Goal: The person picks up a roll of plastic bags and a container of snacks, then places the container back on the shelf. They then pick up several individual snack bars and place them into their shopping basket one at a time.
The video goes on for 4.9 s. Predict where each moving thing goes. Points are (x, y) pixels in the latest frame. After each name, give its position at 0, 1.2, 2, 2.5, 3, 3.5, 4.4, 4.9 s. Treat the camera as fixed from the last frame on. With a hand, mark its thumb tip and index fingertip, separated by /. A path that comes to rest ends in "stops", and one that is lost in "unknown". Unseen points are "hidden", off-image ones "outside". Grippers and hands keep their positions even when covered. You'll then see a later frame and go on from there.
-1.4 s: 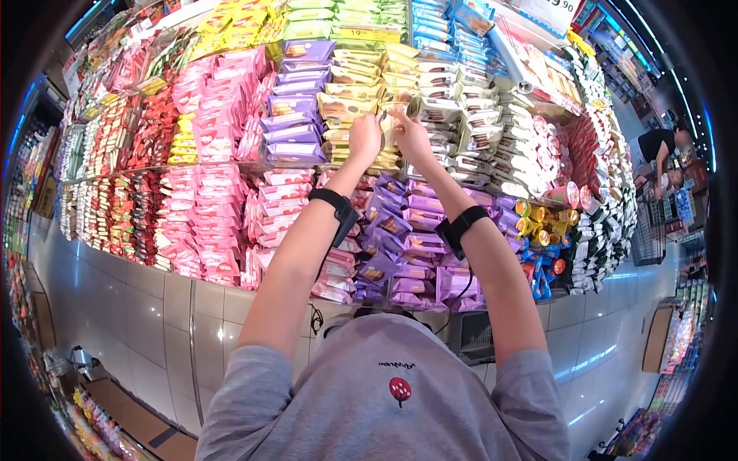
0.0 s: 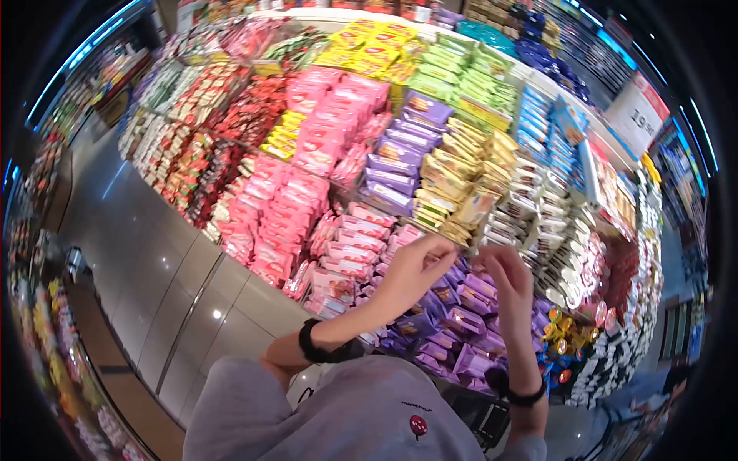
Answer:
gray plastic shopping basket: (475, 415) (475, 415) (475, 415) (475, 415) (485, 422) (471, 445) outside (201, 380)
left hand: (451, 261)/(453, 252) (385, 370)/(384, 363) (466, 453)/(464, 450) (470, 450)/(467, 449) (465, 455)/(461, 453) outside outside (203, 386)/(200, 377)
right hand: (490, 260)/(481, 253) (398, 373)/(396, 375) (474, 455)/(471, 454) (496, 439)/(502, 439) (495, 421)/(493, 421) (467, 446)/(467, 451) outside (199, 374)/(196, 375)

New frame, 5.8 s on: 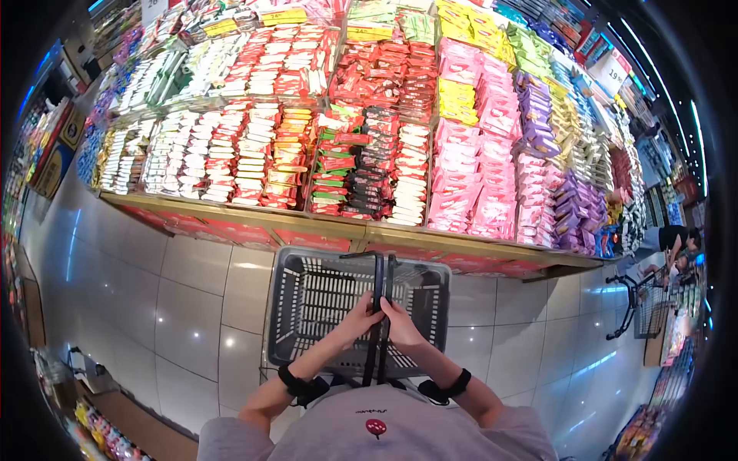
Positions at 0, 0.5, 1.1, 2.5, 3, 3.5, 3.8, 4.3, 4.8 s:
gray plastic shopping basket: (359, 312) (347, 297) (343, 284) stops
left hand: (383, 312)/(381, 299) (323, 291)/(318, 285) (266, 262)/(266, 266) (255, 259)/(252, 267) (248, 258)/(246, 267) (248, 259)/(244, 269) (245, 249)/(238, 248) (239, 381)/(221, 362) (216, 384)/(194, 372)
right hand: (384, 299)/(371, 303) (378, 280)/(367, 291) (425, 275)/(418, 282) (433, 297)/(442, 299) (441, 297)/(449, 298) (440, 296)/(452, 299) (448, 291)/(461, 292) (402, 257)/(406, 248) (378, 236)/(376, 242)

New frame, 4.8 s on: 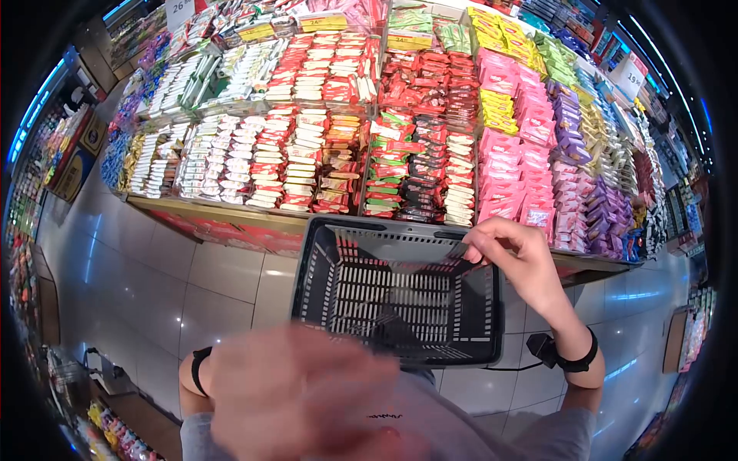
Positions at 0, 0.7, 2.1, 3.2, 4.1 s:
bunch of red and gold snack bars: hidden hidden (314, 196) (317, 212) (316, 225)
red and gold snack bar: hidden hidden (332, 180) (324, 202) (325, 224)
left hand: (389, 399)/(385, 392) (324, 200)/(322, 200) (313, 196)/(320, 198) (300, 204)/(319, 197) (312, 218)/(313, 220)
right hand: (477, 239)/(472, 245) (350, 174)/(350, 169) (340, 182)/(342, 170) (327, 217)/(333, 204) (324, 218)/(331, 214)

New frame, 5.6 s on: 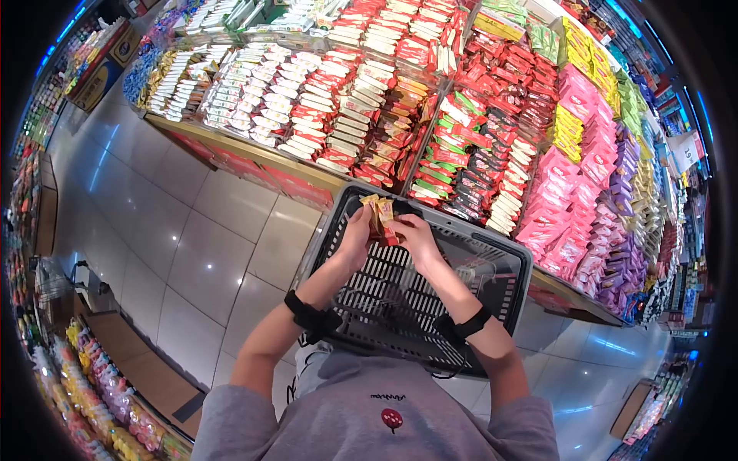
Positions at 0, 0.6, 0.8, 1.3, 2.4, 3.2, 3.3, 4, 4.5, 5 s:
bunch of red and gold snack bars: (371, 217) (359, 203) (354, 202) (368, 220) (380, 243) (361, 243) (359, 244) (362, 229) (319, 235) (319, 235)
red and gold snack bar: (387, 221) (386, 171) (378, 193) (386, 228) (387, 242) hidden hidden hidden hidden hidden
left hand: (366, 205)/(380, 206) (351, 194)/(367, 198) (350, 193)/(365, 194) (370, 209)/(380, 213) (385, 234)/(389, 239) (367, 241)/(360, 248) (366, 240)/(360, 247) (367, 237)/(369, 243) (328, 231)/(319, 211) (314, 256)/(304, 235)
right hand: (389, 222)/(391, 220) (392, 176)/(398, 172) (381, 191)/(382, 190) (385, 229)/(388, 228) (384, 243)/(400, 225) (365, 244)/(366, 243) (365, 244)/(369, 244) (381, 237)/(387, 235) (514, 273)/(525, 268) (501, 312)/(509, 311)

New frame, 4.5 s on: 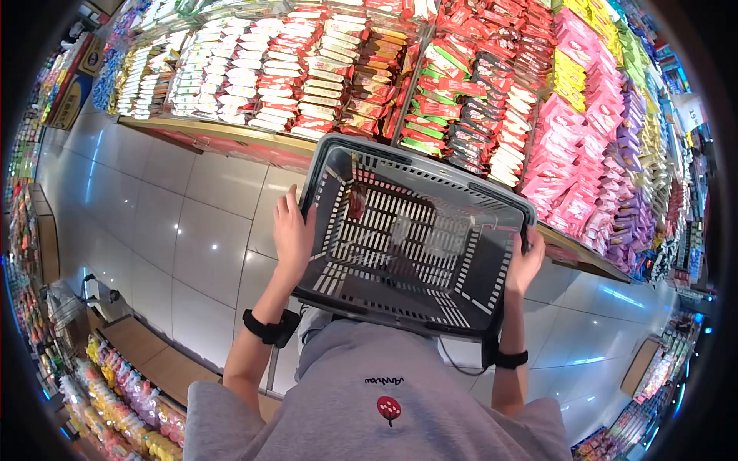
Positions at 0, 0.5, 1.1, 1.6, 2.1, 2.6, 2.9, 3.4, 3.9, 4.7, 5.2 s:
gray plastic shopping basket: (412, 236) (405, 249) (362, 246) (350, 240) (349, 225) stops
red and gold snack bar: hidden hidden hidden hidden hidden hidden hidden hidden hidden (338, 155) (338, 172)
left hand: (309, 207)/(297, 187) (300, 234)/(287, 214) (262, 215)/(255, 203) (254, 210)/(247, 194) (262, 196)/(254, 178) (264, 198)/(255, 180) (263, 201)/(253, 181) (346, 130)/(344, 128) (362, 101)/(360, 100) (333, 138)/(336, 143) (326, 155)/(331, 160)
right hand: (520, 236)/(532, 230) (508, 276)/(516, 275) (479, 276)/(483, 278) (470, 265)/(472, 268) (459, 251)/(460, 256) (458, 249)/(460, 251) (458, 249)/(458, 252) (383, 133)/(388, 133) (377, 84)/(379, 76) (370, 109)/(370, 99) (361, 139)/(371, 129)

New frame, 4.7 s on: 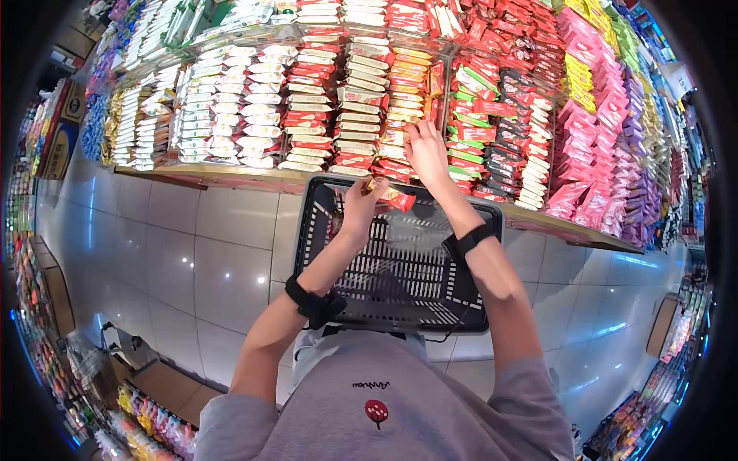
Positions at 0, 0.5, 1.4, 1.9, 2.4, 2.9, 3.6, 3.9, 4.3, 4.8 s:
red and gold snack bar: (391, 195) (391, 211) (350, 238) (351, 231) (353, 227) (353, 227) hidden hidden hidden hidden
red and gold snack bar: hidden (409, 163) (368, 238) (359, 227) hidden hidden hidden hidden hidden hidden
red and gold snack bar: hidden hidden hidden hidden hidden hidden (392, 155) (394, 151) (381, 201) (364, 208)
left hand: (385, 178)/(385, 182) (377, 196)/(381, 199) (359, 238)/(361, 237) (357, 232)/(355, 232) (341, 211)/(341, 208) (327, 218)/(331, 211) (380, 211)/(386, 209) (378, 211)/(384, 209) (380, 197)/(388, 199) (352, 199)/(371, 201)
right hand: (411, 140)/(410, 129) (415, 177)/(424, 167) (362, 242)/(369, 240) (356, 229)/(361, 227) (390, 203)/(387, 206) (399, 223)/(396, 228) (398, 167)/(403, 157) (399, 165)/(400, 157) (387, 194)/(389, 193) (398, 169)/(403, 160)

